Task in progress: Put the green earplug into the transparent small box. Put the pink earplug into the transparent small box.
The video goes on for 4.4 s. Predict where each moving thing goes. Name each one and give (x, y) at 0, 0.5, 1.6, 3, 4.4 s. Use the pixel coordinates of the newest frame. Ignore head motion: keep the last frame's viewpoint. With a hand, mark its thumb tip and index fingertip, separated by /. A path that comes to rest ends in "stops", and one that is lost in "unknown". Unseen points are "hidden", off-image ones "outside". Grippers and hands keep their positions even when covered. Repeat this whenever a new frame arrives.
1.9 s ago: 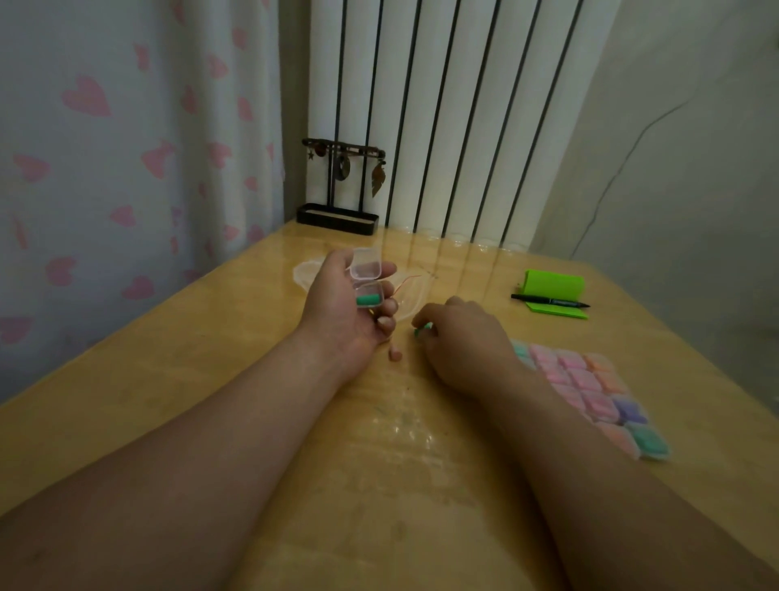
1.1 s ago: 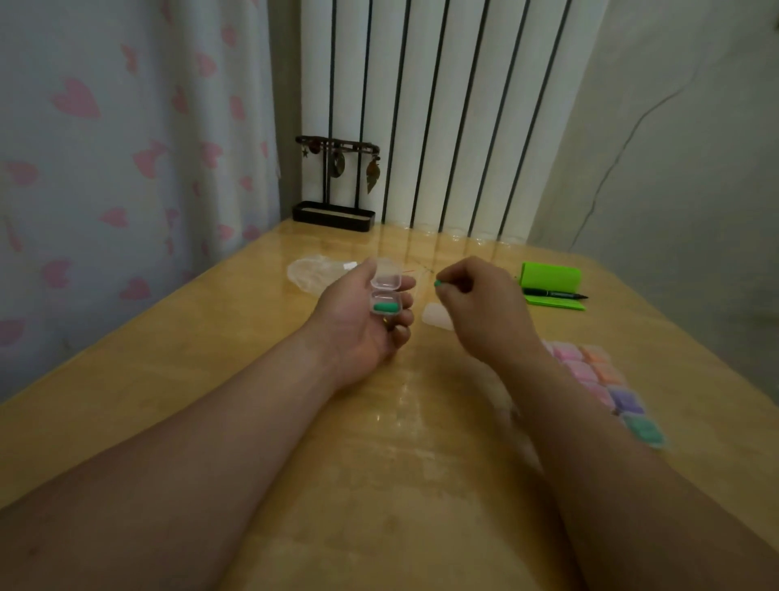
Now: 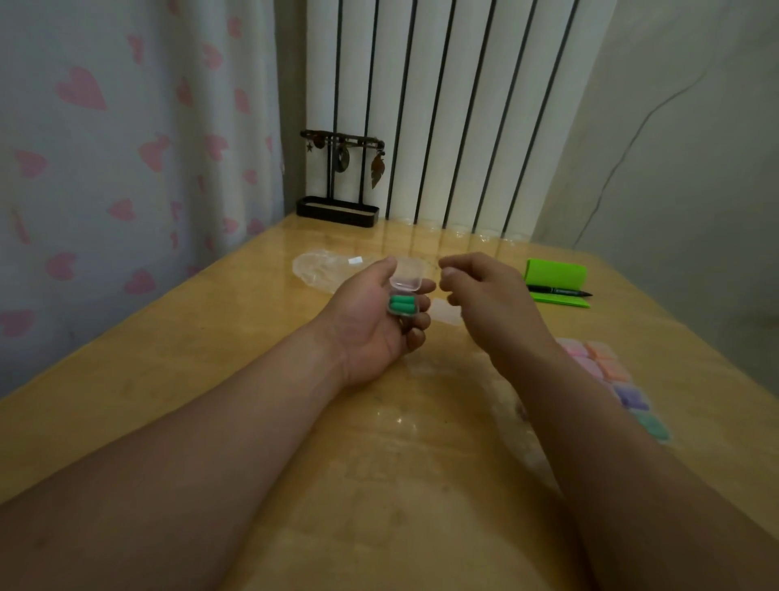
small clear hinged box: (404, 299) (397, 296) (422, 303) (493, 349) (494, 356)
clear rectangular hinged box: (447, 312) (447, 312) (447, 312) (447, 312) (443, 272)
left hand: (392, 264)/(435, 290) (380, 255)/(426, 288) (419, 297)/(437, 297) (403, 265)/(417, 271) (399, 256)/(411, 265)
right hand: (450, 266)/(441, 255) (391, 299)/(397, 285) (412, 307)/(406, 279) (480, 354)/(482, 328) (432, 273)/(434, 263)

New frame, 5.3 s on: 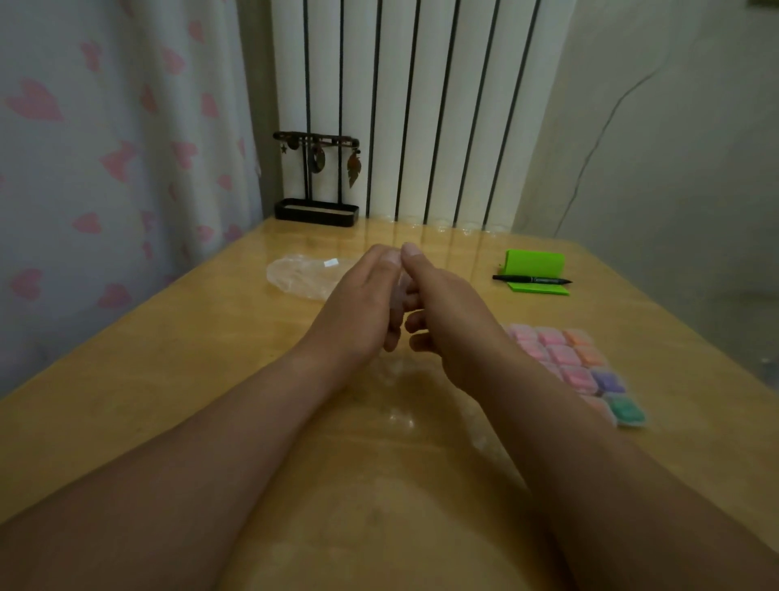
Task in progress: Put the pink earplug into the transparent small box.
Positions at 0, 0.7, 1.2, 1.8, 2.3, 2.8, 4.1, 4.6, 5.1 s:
clear rectangular hinged box: (400, 286) (406, 280) (398, 287) (412, 289) (383, 290) (322, 261) (369, 287) (304, 258) (316, 261)
pink earplug: hidden hidden hidden hidden hidden (360, 331) (363, 299) (303, 273) (312, 279)
left hand: (392, 253)/(413, 274) (401, 245)/(426, 278) (379, 238)/(402, 263) (417, 278)/(431, 271) (376, 238)/(425, 277) (285, 231)/(344, 247) (349, 249)/(408, 272) (277, 237)/(317, 248) (289, 237)/(329, 254)
right hand: (410, 248)/(391, 289) (405, 241)/(379, 300) (423, 246)/(395, 282) (444, 250)/(429, 264) (428, 243)/(411, 255) (354, 331)/(375, 327) (371, 290)/(368, 284) (369, 317)/(361, 307) (363, 318)/(364, 312)

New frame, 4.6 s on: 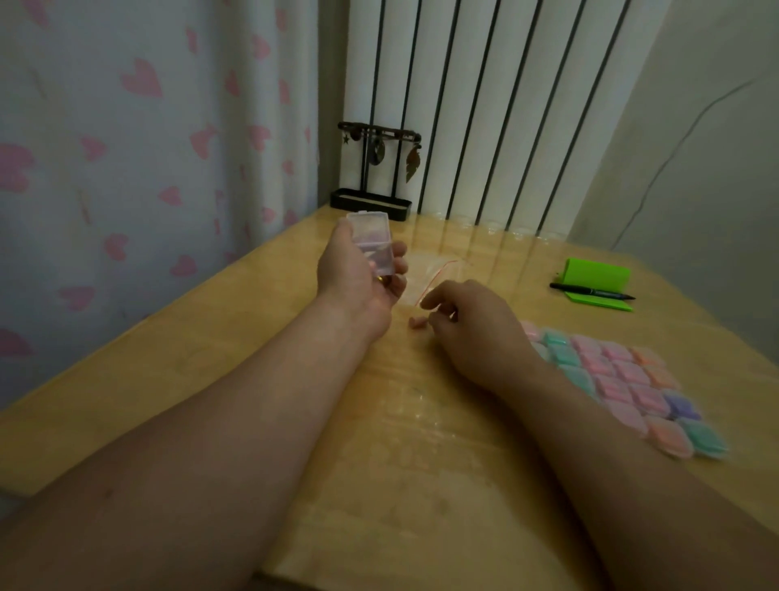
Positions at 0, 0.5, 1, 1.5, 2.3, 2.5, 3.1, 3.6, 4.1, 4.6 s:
clear rectangular hinged box: (372, 246) (384, 250) (441, 287) (436, 289) (440, 287) (433, 286) (464, 292) (465, 284) (466, 283) (474, 289)
pink earplug: (371, 261) (379, 267) (432, 297) (432, 299) (430, 295) hidden hidden hidden hidden hidden
pink earplug: (417, 323) (428, 315) (460, 269) (446, 289) (449, 292) hidden hidden hidden hidden hidden
left hand: (351, 223)/(385, 238) (362, 224)/(396, 245) (419, 248)/(456, 272) (417, 249)/(457, 274) (410, 244)/(467, 277) (402, 239)/(459, 278) (452, 267)/(475, 298) (458, 263)/(463, 299) (461, 265)/(464, 294) (463, 256)/(468, 305)
right hand: (430, 311)/(422, 300) (424, 311)/(424, 305) (462, 268)/(461, 262) (450, 283)/(446, 270) (474, 256)/(455, 256) (439, 305)/(439, 280) (479, 268)/(475, 280) (474, 273)/(466, 285) (473, 274)/(472, 274) (492, 276)/(476, 285)

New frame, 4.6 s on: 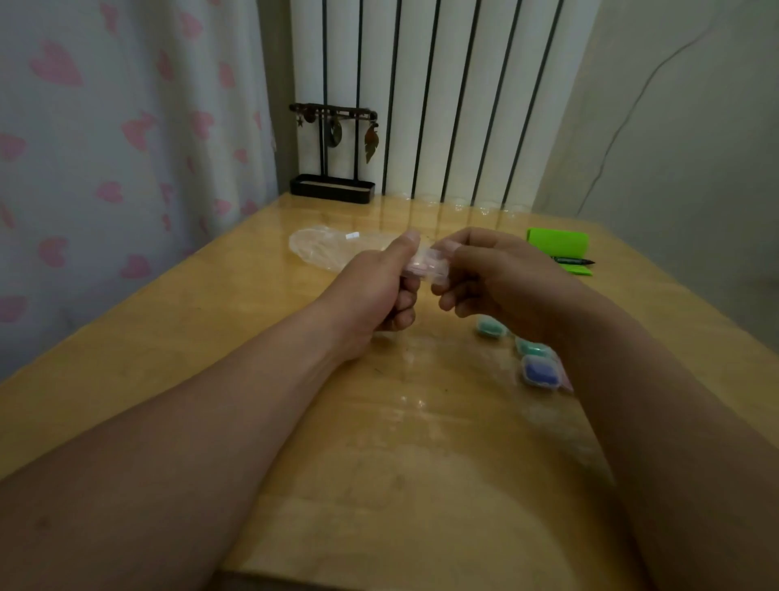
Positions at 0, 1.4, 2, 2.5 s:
clear rectangular hinged box: (427, 264) (495, 350) hidden hidden
clear plastic bag: (341, 247) (341, 247) (351, 247) outside
left hand: (414, 232)/(422, 281) (339, 204)/(361, 236) (319, 227)/(346, 246) outside
right hand: (445, 250)/(431, 260) (467, 281)/(476, 280) (357, 268)/(350, 257) outside

